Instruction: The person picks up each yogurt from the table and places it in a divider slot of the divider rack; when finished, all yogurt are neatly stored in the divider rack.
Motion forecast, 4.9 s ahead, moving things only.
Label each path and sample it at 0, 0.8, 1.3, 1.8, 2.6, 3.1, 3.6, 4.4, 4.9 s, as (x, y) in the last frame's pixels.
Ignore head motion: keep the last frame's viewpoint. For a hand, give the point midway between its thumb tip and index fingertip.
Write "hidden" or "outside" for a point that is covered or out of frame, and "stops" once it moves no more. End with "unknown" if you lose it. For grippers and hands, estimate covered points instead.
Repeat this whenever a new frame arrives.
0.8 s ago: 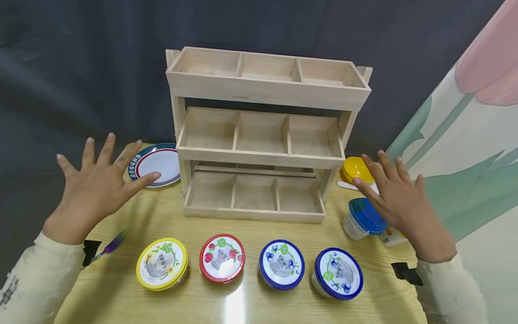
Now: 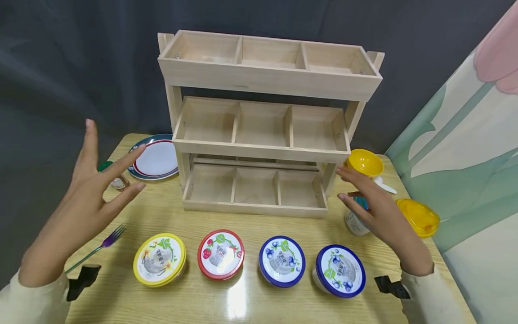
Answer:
round yogurt cup with yellow-rimmed lid: (159, 259) (159, 259) (160, 258) (160, 259) (173, 209) (190, 142) (203, 120) (207, 114) (206, 116)
left hand: (149, 169) (165, 264) (166, 273) (165, 273) (175, 232) (195, 166) (209, 139) (216, 125) (200, 144)
right hand: (343, 184) (331, 209) stops

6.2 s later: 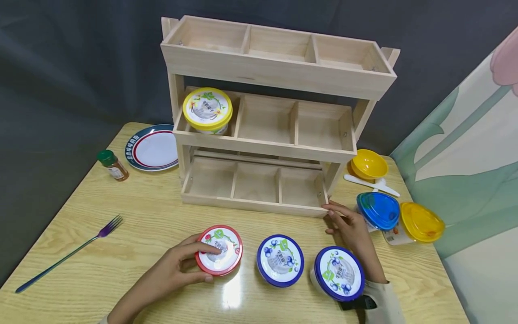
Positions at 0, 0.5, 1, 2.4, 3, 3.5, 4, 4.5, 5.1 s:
round yogurt cup with red-rimmed lid: (219, 250) (219, 250) (235, 234) (273, 117) stops
left hand: (222, 266) (222, 264) (234, 253) (280, 132) (281, 127) (282, 179) (276, 266) (279, 278) (278, 277)

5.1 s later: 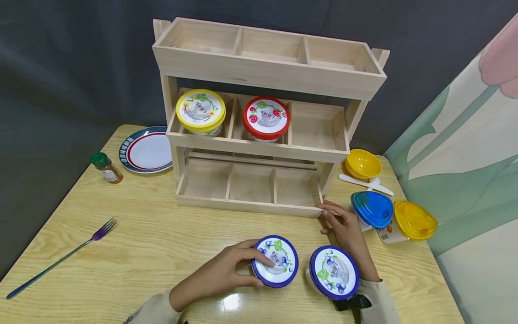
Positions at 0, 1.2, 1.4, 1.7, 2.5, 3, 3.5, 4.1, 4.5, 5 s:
round yogurt cup with blue-rimmed lid: (274, 261) (220, 197) (216, 189) (209, 180) (204, 177) stops
left hand: (274, 278) (217, 217) (213, 206) (210, 195) (210, 185) (202, 183) (189, 191) (186, 196) (189, 195) (192, 195)
right hand: (327, 209) (328, 209) (327, 209) (327, 209) (328, 209) (329, 208) (343, 219) (345, 269) (342, 280) (341, 290)

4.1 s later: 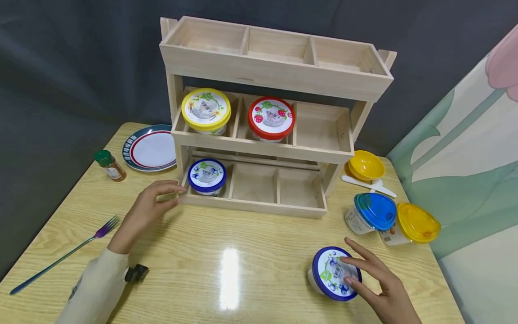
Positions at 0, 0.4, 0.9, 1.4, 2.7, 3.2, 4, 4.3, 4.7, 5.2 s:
round yogurt cup with blue-rimmed lid: (336, 274) (335, 273) (336, 273) (335, 273) (367, 210) (361, 142) (332, 126) stops
right hand: (348, 270) (345, 281) (344, 291) (344, 289) (376, 241) (365, 166) (337, 138) (337, 136) (340, 170) (373, 217)

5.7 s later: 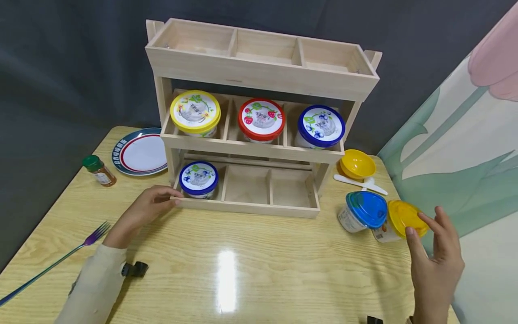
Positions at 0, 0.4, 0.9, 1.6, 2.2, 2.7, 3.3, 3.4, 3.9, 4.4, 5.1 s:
yogurt cup with yellow triangular lid: (403, 221) (403, 221) (404, 224) (422, 218) (357, 218) (315, 191) (297, 184) (296, 184) stops
right hand: (422, 220) (418, 223) (411, 224) (426, 228) (374, 228) (331, 205) (311, 195) (310, 195) (305, 191) (314, 204) (384, 211)

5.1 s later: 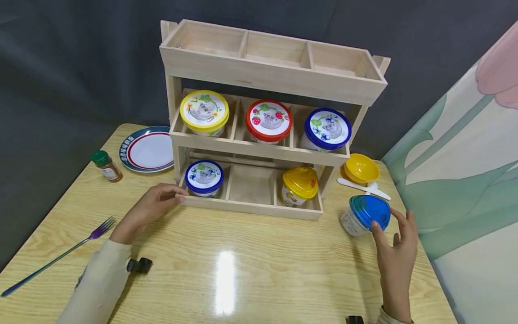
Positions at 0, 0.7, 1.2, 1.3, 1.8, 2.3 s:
yogurt cup with blue triangular lid: (366, 215) (370, 214) (326, 228) (314, 227) (277, 195) (255, 181)
right hand: (388, 215) (379, 222) (338, 244) (328, 244) (292, 212) (267, 190)

